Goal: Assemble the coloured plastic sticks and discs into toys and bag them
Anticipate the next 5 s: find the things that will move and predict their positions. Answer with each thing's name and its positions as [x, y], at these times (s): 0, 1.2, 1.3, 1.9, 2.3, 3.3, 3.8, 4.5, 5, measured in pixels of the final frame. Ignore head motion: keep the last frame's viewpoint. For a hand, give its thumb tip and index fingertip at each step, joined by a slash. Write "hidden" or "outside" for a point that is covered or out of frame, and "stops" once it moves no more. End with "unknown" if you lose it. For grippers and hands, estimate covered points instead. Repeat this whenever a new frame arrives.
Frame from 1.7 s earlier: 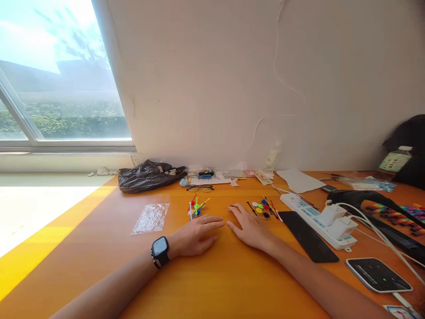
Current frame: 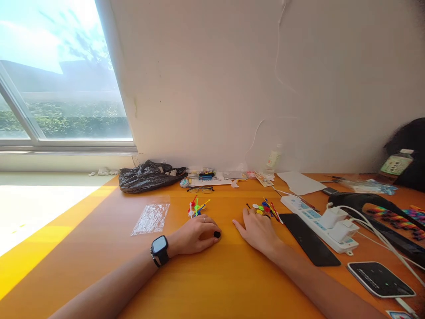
black plastic stick: [249, 207] [226, 223] [225, 221] [218, 222] [217, 223] [220, 226] [222, 228] stops
left hand: [218, 239]/[222, 236] [218, 237]/[220, 233] [218, 235]/[220, 228] [212, 220]/[213, 224] [211, 222]/[212, 226] [216, 234]/[218, 234] [214, 230]/[218, 233] [216, 234]/[217, 238] [216, 234]/[217, 236]
right hand: [236, 218]/[245, 214] [233, 221]/[232, 226] [232, 220]/[232, 225] [225, 225]/[222, 226] [226, 224]/[224, 229] [224, 231]/[226, 238] [225, 229]/[224, 234] [226, 232]/[227, 236] [225, 233]/[226, 236]

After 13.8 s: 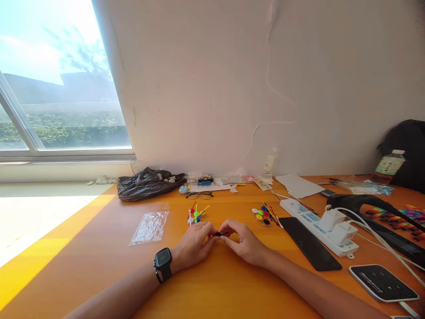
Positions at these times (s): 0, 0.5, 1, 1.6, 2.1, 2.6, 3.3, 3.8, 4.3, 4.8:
left hand: [215, 238]/[217, 237] [216, 239]/[216, 239] [216, 235]/[217, 238] [216, 235]/[216, 240] [214, 237]/[218, 239] [216, 237]/[218, 238] [215, 235]/[213, 241] [216, 236]/[211, 243] stops

